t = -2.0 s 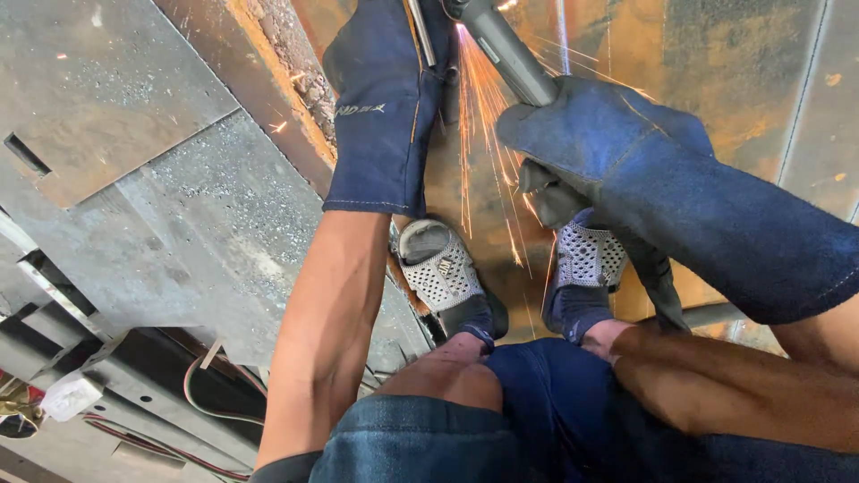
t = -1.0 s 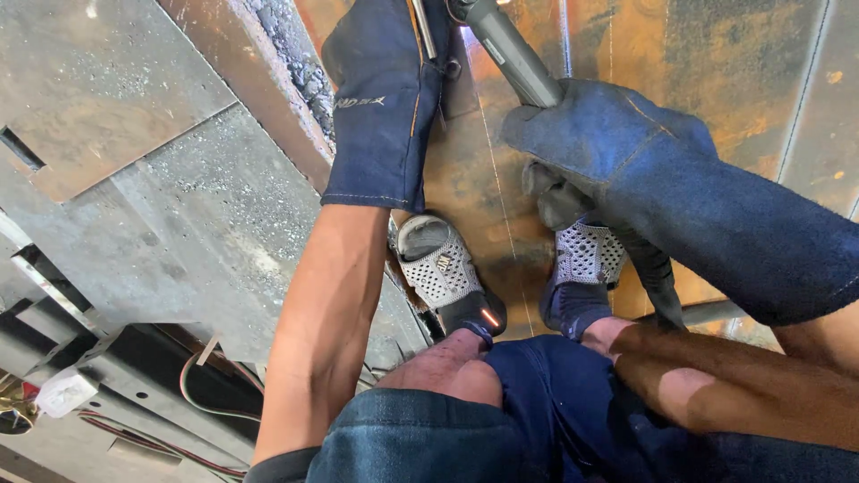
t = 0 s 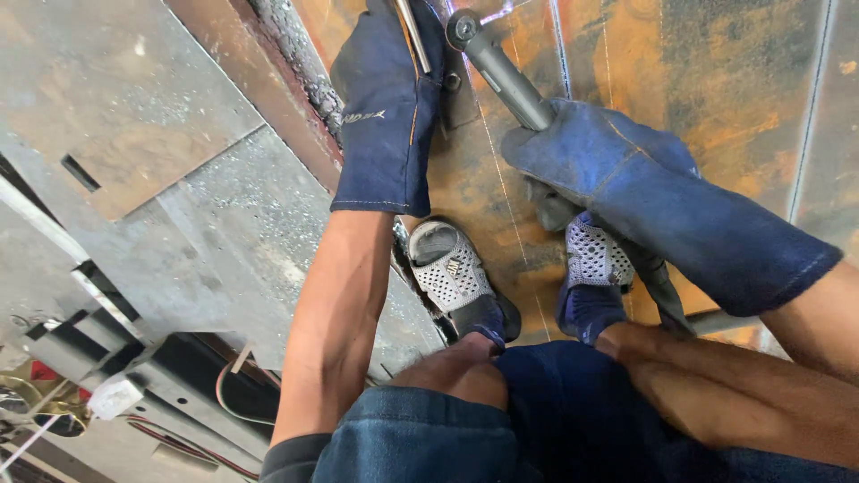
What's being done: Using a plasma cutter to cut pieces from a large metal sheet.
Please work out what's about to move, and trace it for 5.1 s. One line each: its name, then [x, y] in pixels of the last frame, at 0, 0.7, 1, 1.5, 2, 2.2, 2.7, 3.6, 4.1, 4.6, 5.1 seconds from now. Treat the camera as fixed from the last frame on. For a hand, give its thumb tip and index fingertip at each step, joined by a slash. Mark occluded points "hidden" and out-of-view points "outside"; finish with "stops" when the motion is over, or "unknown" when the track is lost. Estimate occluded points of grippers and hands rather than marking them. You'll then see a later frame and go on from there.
grey plasma cutter torch: [514, 89] [752, 121] [577, 113] [506, 82] [508, 79] [513, 78] [593, 71] [633, 93] [617, 78] [622, 68] [616, 63]
metal straightedge guide with handle: [424, 35] [408, 15] [395, 27] [407, 46] [415, 48] [420, 43] [418, 40] outside outside outside outside
left hand: [424, 5]/[402, 15] [414, 4]/outside [400, 18]/outside [401, 24]/[354, 4] [405, 21]/[392, 27] [406, 15]/[392, 19] [410, 14]/[388, 14] outside [468, 2]/outside [471, 6]/outside [460, 5]/outside
right hand: [506, 143]/[529, 154] [660, 234]/[665, 215] [582, 186]/[583, 186] [500, 150]/[531, 159] [503, 144]/[516, 147] [511, 144]/[521, 147] [558, 145]/[572, 146] [615, 177]/[609, 175] [595, 141]/[604, 151] [601, 129]/[603, 135] [587, 123]/[594, 144]

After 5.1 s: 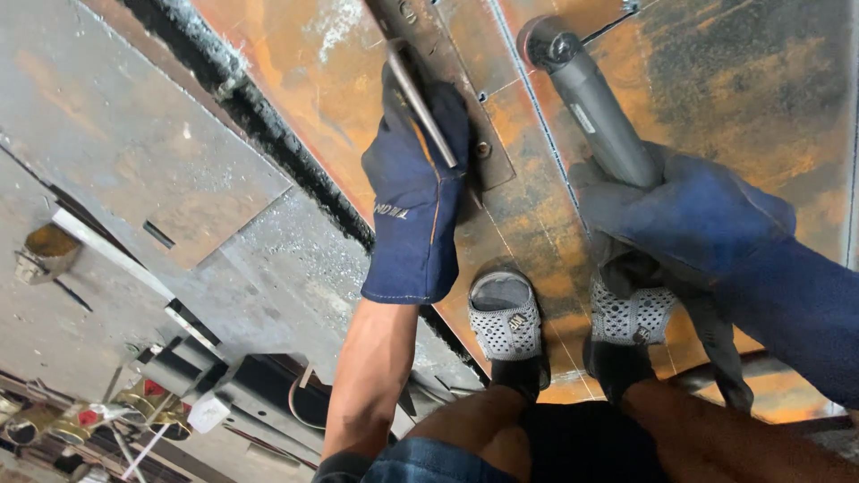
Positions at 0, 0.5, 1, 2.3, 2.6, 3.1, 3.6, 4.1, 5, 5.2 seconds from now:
grey plasma cutter torch: [603, 123] [594, 102] [598, 96] [579, 88] [573, 90] [552, 83] [537, 73] [504, 39] [480, 60] [522, 35]
left hand: [448, 89]/[384, 60] [435, 86]/[368, 40] [450, 95]/[394, 71] [449, 92]/[400, 79] [450, 89]/[403, 80] [447, 89]/[401, 80] [441, 87]/[398, 74] [434, 94]/[400, 84] stops
right hand: [574, 189]/[593, 194] [561, 174]/[580, 155] [571, 170]/[575, 157] [555, 162]/[569, 168] [549, 163]/[561, 171] [530, 163]/[554, 178] [517, 144]/[539, 156] [589, 156]/[560, 131] [471, 115]/[505, 129] [622, 137]/[609, 122]

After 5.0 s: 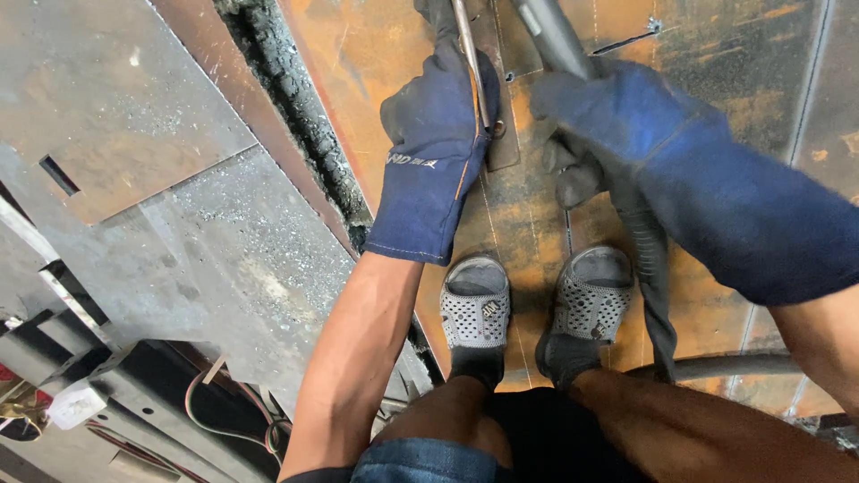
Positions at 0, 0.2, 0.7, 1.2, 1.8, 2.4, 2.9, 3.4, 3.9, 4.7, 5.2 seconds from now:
grey plasma cutter torch: [558, 43] [589, 34] [555, 41] [558, 42] [561, 42] [562, 48] [561, 48] [561, 49] [563, 52] [564, 60] [569, 62]
left hand: [475, 73]/[443, 58] [476, 72]/[443, 60] [478, 67]/[445, 61] [474, 62]/[444, 55] [479, 63]/[442, 47] [479, 63]/[436, 44] [484, 57]/[438, 42] [484, 56]/[438, 38] [483, 56]/[440, 41] [483, 55]/[438, 26] [481, 48]/[439, 29]
right hand: [542, 92]/[557, 117] [665, 142]/[645, 131] [536, 90]/[554, 110] [543, 94]/[569, 124] [543, 93]/[556, 120] [540, 92]/[562, 121] [540, 92]/[560, 124] [548, 97]/[568, 123] [548, 99]/[570, 136] [564, 147]/[566, 154] [555, 126]/[573, 173]

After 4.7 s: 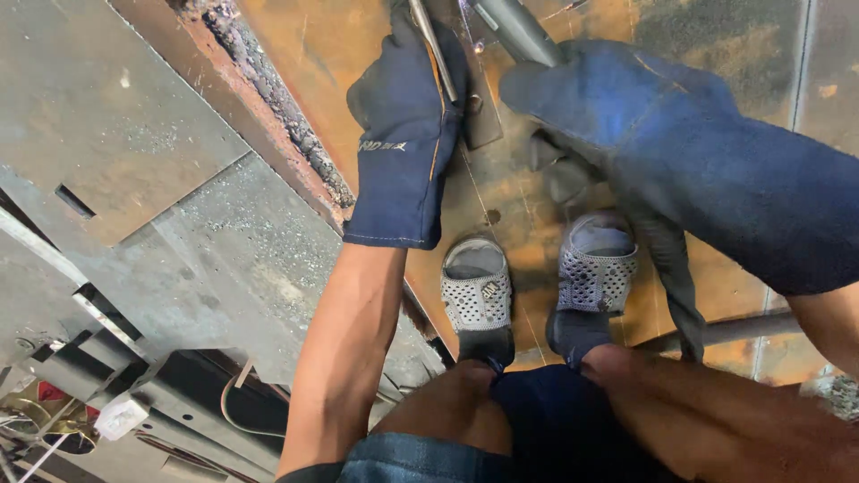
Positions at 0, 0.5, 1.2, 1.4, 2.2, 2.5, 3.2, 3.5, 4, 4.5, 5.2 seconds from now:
grey plasma cutter torch: [521, 32] [523, 34] [523, 33] [523, 33] [526, 35] [527, 38] [529, 40] [525, 44] [521, 48] [528, 48] [524, 58]
left hand: [449, 38]/[399, 12] [446, 30]/[401, 15] [445, 31]/[397, 6] [445, 32]/[403, 21] [445, 27]/[410, 18] [446, 29]/[410, 23] [442, 27]/[409, 27] [444, 27]/[411, 29] [441, 26]/[405, 27] [445, 25]/[411, 25] [443, 24]/[418, 25]
right hand: [531, 126]/[537, 133] [515, 105]/[543, 153] [510, 86]/[538, 115] [508, 94]/[544, 137] [518, 90]/[540, 121] [517, 94]/[541, 130] [528, 99]/[552, 143] [528, 108]/[554, 158] [529, 124]/[565, 160] [541, 151]/[563, 167] [528, 116]/[547, 157]

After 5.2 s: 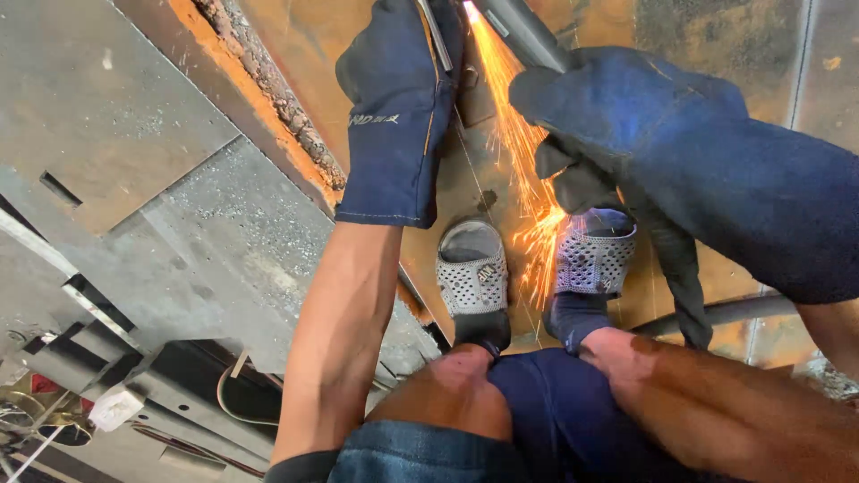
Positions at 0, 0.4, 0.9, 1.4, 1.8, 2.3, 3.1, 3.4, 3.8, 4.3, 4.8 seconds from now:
grey plasma cutter torch: [526, 36] [527, 38] [533, 41] [532, 44] [530, 51] [532, 55] [540, 71] [540, 80] [702, 97] [726, 100] [689, 92]
metal straightedge guide with handle: [444, 32] [445, 30] [444, 31] [445, 32] [445, 34] [444, 30] [444, 27] [440, 24] [411, 35] [515, 24] [499, 25]
left hand: [440, 3]/[413, 5] [437, 5]/[409, 6] [435, 9]/[407, 1] [438, 0]/[413, 3] outside outside outside/[406, 2] [441, 4]/outside [435, 57]/[392, 29] [534, 62]/[478, 13] [518, 62]/outside
right hand: [531, 97]/[550, 142] [561, 122]/[578, 169] [535, 108]/[567, 170] [570, 103]/[596, 147] [538, 110]/[559, 137] [530, 104]/[553, 126] [538, 135]/[560, 156] [549, 152]/[562, 160] [689, 232]/[681, 221] [673, 171]/[667, 163] [678, 179]/[662, 165]

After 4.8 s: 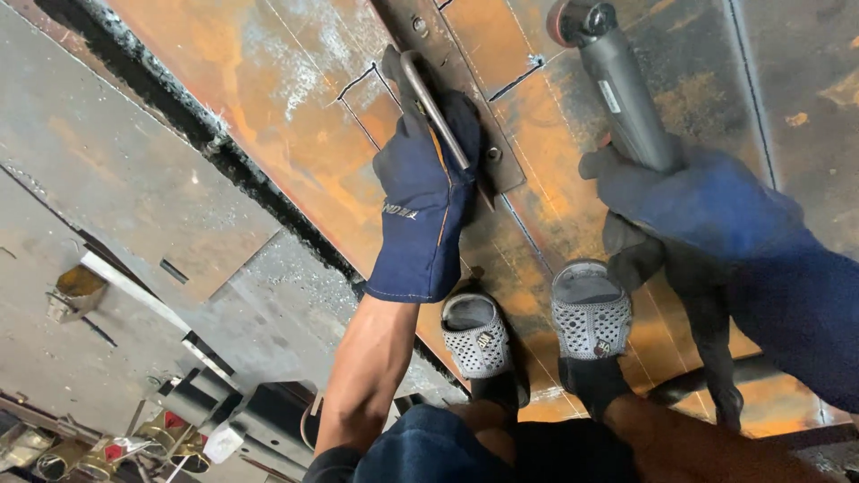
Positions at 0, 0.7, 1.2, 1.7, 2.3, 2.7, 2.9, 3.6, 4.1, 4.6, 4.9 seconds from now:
grey plasma cutter torch: [628, 103] [611, 98] [570, 65] [574, 56] [492, 50] [492, 53] [499, 55] [501, 64] [505, 69] [510, 72] [512, 77]
left hand: [465, 104]/[403, 64] [470, 106]/[408, 78] [463, 99]/[410, 91] [459, 106]/[411, 94] [457, 110]/[413, 95] [456, 102]/[415, 96] [460, 106]/[413, 89] [460, 105]/[425, 97] stops
right hand: [628, 184]/[625, 171] [709, 199]/[692, 171] [567, 172]/[565, 165] [578, 144]/[552, 139] [530, 123]/[519, 134] [565, 149]/[562, 145] [487, 106]/[527, 120] [486, 115]/[523, 119] [490, 118]/[526, 135] [499, 123]/[528, 142] [499, 127]/[526, 151]

